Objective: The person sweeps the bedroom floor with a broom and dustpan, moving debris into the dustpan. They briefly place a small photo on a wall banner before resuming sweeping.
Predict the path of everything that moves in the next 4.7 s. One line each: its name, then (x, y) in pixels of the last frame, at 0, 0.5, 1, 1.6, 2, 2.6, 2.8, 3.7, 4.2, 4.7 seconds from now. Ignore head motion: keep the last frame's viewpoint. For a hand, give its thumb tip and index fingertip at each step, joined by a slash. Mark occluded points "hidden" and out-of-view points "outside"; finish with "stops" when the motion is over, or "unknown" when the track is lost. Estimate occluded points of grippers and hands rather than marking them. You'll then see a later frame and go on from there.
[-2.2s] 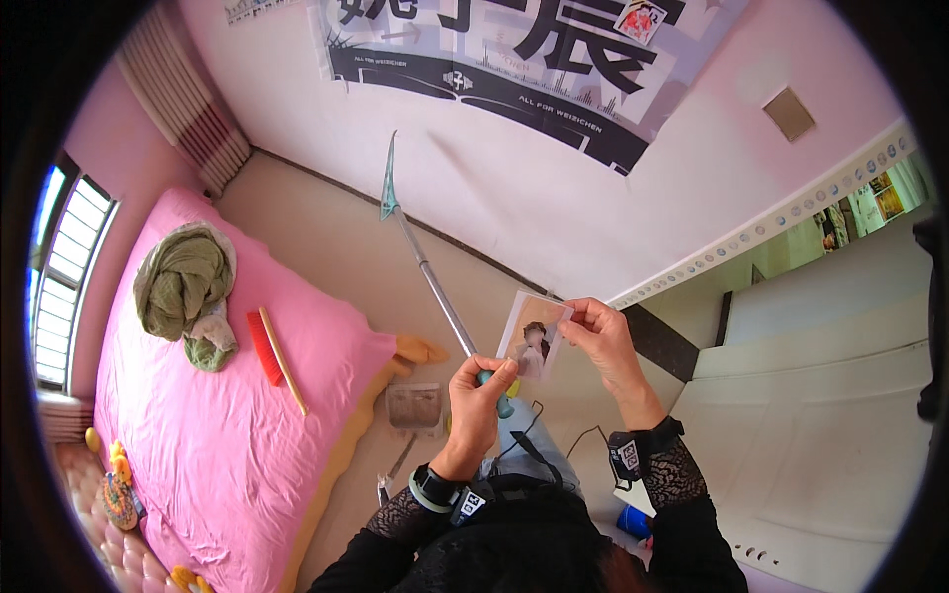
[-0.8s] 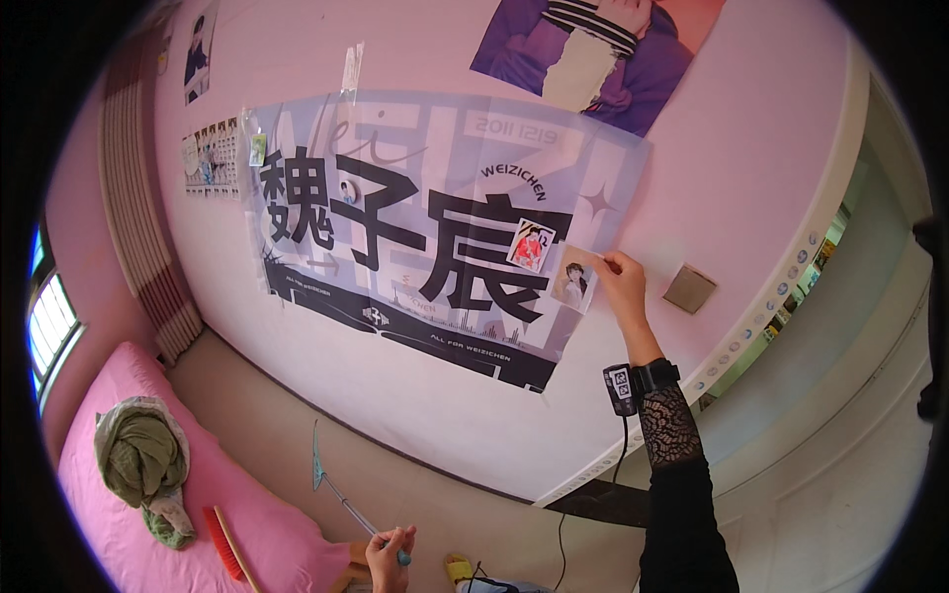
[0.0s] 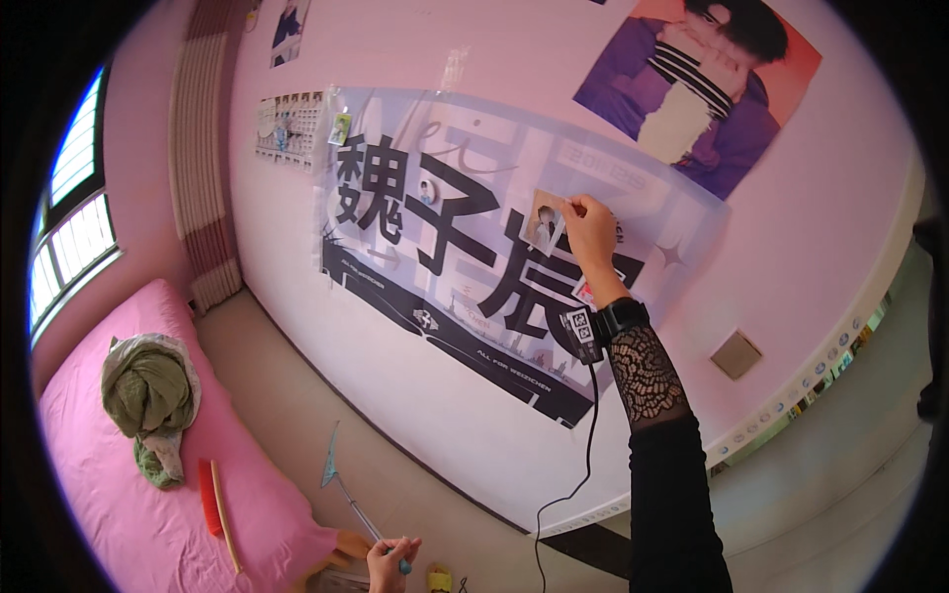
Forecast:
small portrait photo card: (547, 221) (542, 200) (543, 201) (541, 198) (541, 199) (530, 205) (541, 214) (601, 270) (542, 201) (558, 197)
teal rubber broom with metal handle: (351, 501) (334, 513) (328, 508) (324, 506) (322, 512) (342, 489) (352, 464) (345, 407) (342, 407) (338, 400)
left hand: (404, 539)/(401, 544) (391, 539)/(388, 543) (384, 536)/(380, 542) (379, 535)/(375, 540) (380, 539)/(376, 544) (394, 511)/(393, 517) (399, 490)/(397, 496) (377, 441)/(371, 445) (376, 436)/(372, 441) (374, 427)/(369, 432)
right hand: (565, 204)/(569, 206) (562, 185)/(573, 178) (564, 189)/(552, 164) (559, 189)/(556, 160) (559, 183)/(574, 159) (542, 193)/(552, 186) (561, 201)/(562, 199) (602, 280)/(603, 270) (557, 181)/(589, 169) (575, 191)/(603, 175)

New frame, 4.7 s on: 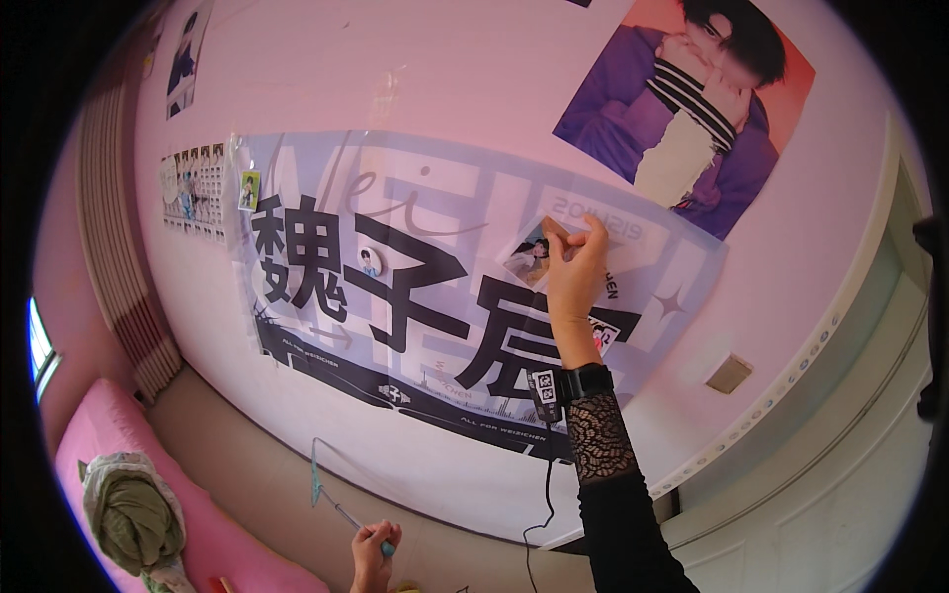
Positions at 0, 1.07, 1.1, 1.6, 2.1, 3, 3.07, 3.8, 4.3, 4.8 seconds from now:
small portrait photo card: (535, 251) (518, 253) stops
teal rubber broom with metal handle: (337, 507) (330, 501) (329, 501) (330, 502) (325, 501) (319, 509) (321, 511) (320, 504) (326, 507) (316, 503)
left hand: (383, 523)/(381, 530) (378, 518)/(375, 524) (378, 518)/(375, 524) (376, 518)/(372, 523) (370, 514)/(366, 520) (367, 526)/(362, 532) (367, 527)/(362, 532) (365, 518)/(361, 525) (370, 518)/(366, 523) (359, 510)/(356, 517)
right hand: (553, 239)/(585, 218) (536, 239)/(558, 218) (537, 236)/(559, 215) (538, 230)/(549, 191) (533, 236)/(532, 200) (543, 247)/(546, 204) (536, 267)/(532, 223) (531, 315)/(525, 275) (520, 257)/(531, 210) (522, 248)/(534, 202)

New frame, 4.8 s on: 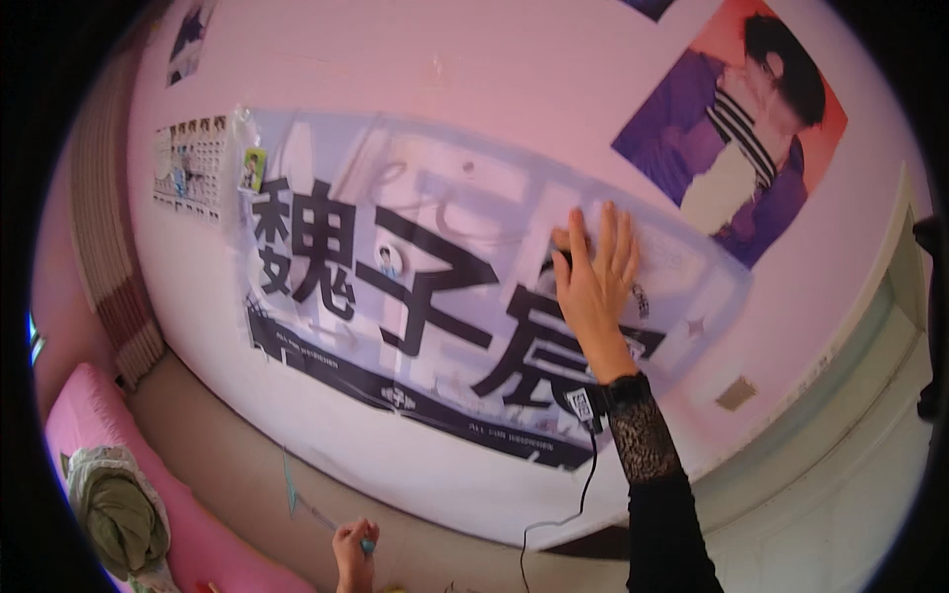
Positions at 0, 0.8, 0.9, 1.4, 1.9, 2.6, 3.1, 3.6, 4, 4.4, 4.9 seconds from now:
teal rubber broom with metal handle: (316, 513) (315, 519) (314, 522) (324, 522) (374, 560) (414, 588) outside outside outside (357, 565) (386, 520)
long-handled dustpan: hidden hidden hidden hidden hidden hidden outside outside outside outside (342, 554)
left hand: (362, 521)/(358, 528) (357, 532)/(354, 540) (359, 534)/(356, 541) (371, 536)/(366, 542) (436, 581)/(432, 587) outside outside outside outside outside outside
right hand: (558, 259)/(578, 213) (564, 296)/(583, 234) (552, 332)/(561, 272) (528, 384)/(534, 322) (526, 371)/(532, 317) outside outside outside outside (417, 563)/(408, 558) (456, 519)/(440, 513)

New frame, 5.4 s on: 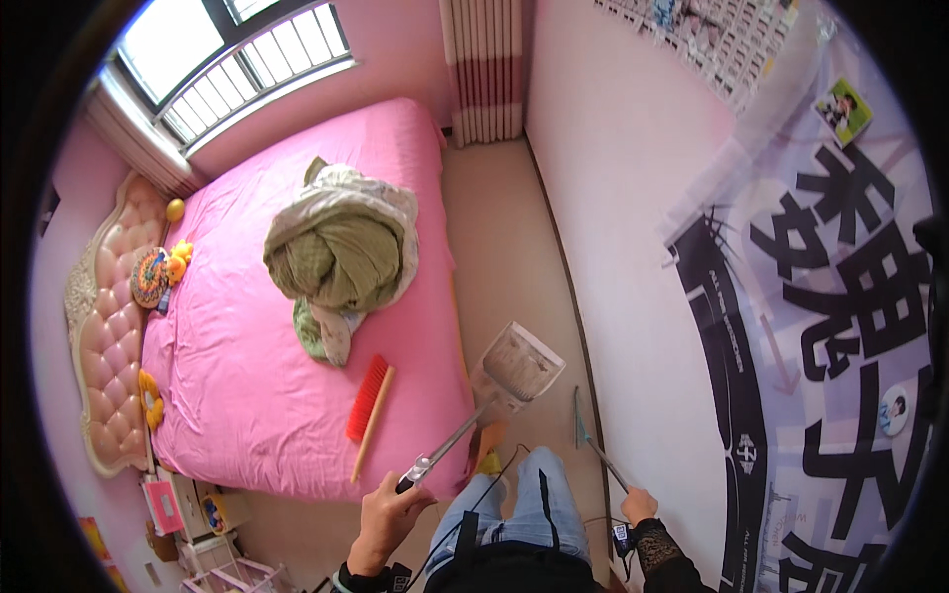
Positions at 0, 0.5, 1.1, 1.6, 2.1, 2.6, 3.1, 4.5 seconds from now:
teal rubber broom with metal handle: (601, 455) (574, 323) (507, 183) (504, 168) (525, 264) (544, 389) (544, 441) (555, 524)
long-handled dustpan: (517, 368) (478, 187) (458, 115) (472, 103) (493, 113) (520, 150) (535, 203) (574, 332)
left hand: (433, 502)/(427, 497) (418, 322)/(412, 313) (410, 188)/(409, 179) (410, 146)/(408, 144) (427, 144)/(425, 144) (444, 171)/(442, 171) (460, 199)/(458, 200) (514, 284)/(508, 284)
right hand: (631, 499)/(629, 491) (616, 374)/(613, 360) (536, 208)/(534, 203) (513, 204)/(518, 196) (518, 326)/(528, 314) (523, 463)/(536, 454) (511, 496)/(524, 489) (521, 584)/(532, 574)

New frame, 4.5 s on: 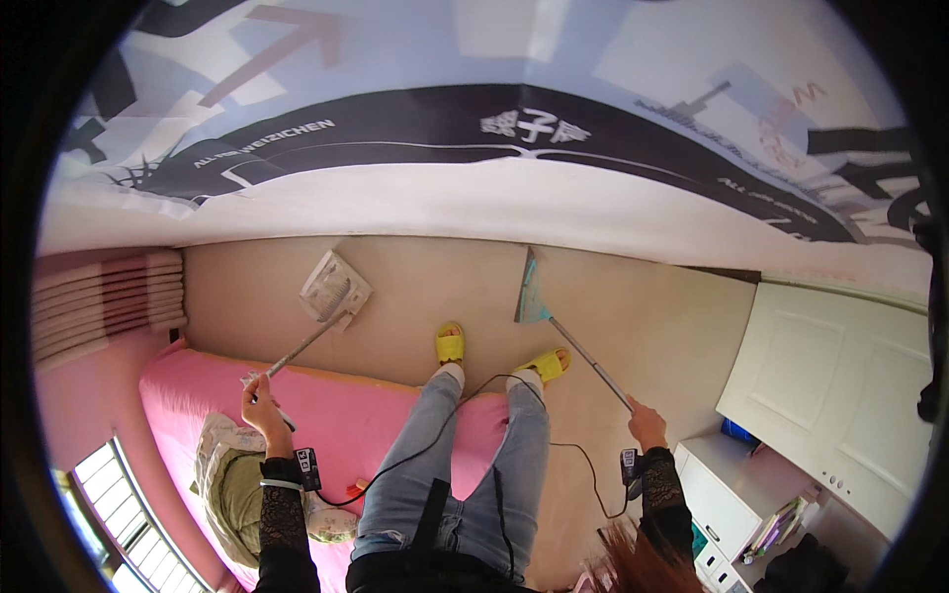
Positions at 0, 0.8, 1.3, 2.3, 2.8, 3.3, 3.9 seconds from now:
teal rubber broom with metal handle: (578, 348) (678, 387) (641, 363) (277, 320) (266, 319) (242, 332) (256, 354)
long-handled dustpan: (335, 291) (428, 338) (453, 356) (341, 405) (333, 404) (349, 373) (353, 373)
left hand: (261, 376)/(263, 380) (363, 449)/(360, 449) (424, 474)/(424, 472) (438, 468)/(435, 470) (433, 471)/(429, 472) (441, 478)/(437, 472) (449, 493)/(436, 489)
right hand: (634, 416)/(629, 396) (698, 447)/(698, 429) (688, 428)/(683, 409) (334, 300)/(321, 294) (305, 304)/(294, 299) (271, 323)/(263, 318) (285, 340)/(278, 335)

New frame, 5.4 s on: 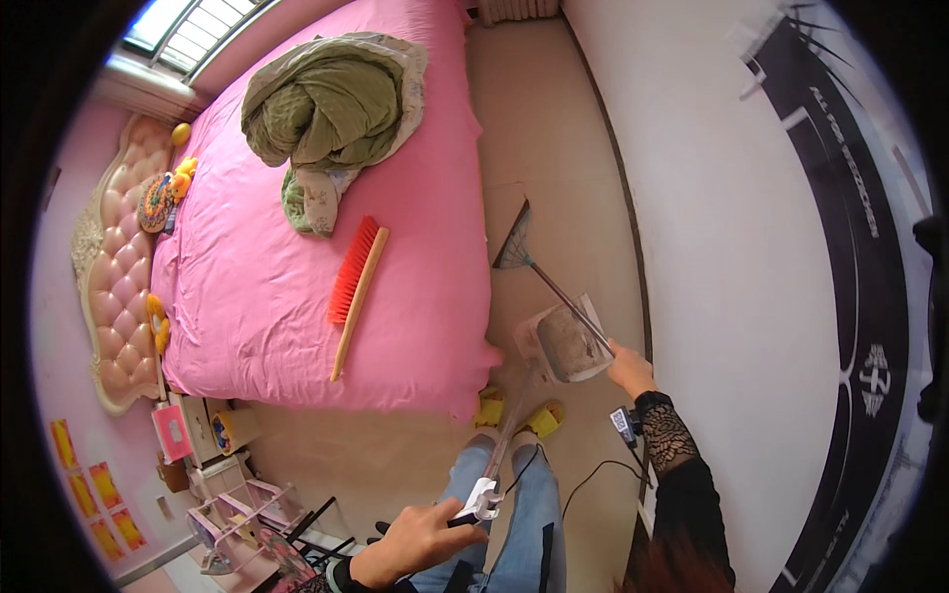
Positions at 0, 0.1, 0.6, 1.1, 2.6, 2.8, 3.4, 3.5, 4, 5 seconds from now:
teal rubber broom with metal handle: (558, 291) (570, 312) (587, 399) (571, 493) (546, 523) (552, 467) (510, 523) (501, 540) (486, 582) (556, 474)
long-handled dustpan: (564, 344) (572, 371) (517, 471) (458, 510) (584, 431) (573, 426) (567, 468) (566, 480) (542, 506) (406, 238)
left hand: (467, 537)/(482, 538) (458, 548)/(474, 551) (367, 592)/(369, 592) (331, 587)/(331, 587) (336, 430)/(333, 427) (341, 414)/(338, 413) (379, 455)/(376, 449) (387, 461)/(385, 455) (385, 481)/(384, 475) (337, 378)/(334, 365)
right hand: (617, 365)/(611, 340) (629, 389)/(624, 363) (618, 487)/(624, 461) (563, 567)/(578, 551) (488, 566)/(508, 558) (491, 523)/(515, 510) (459, 580)/(477, 568) (450, 592)/(468, 582) outside (539, 530)/(541, 522)

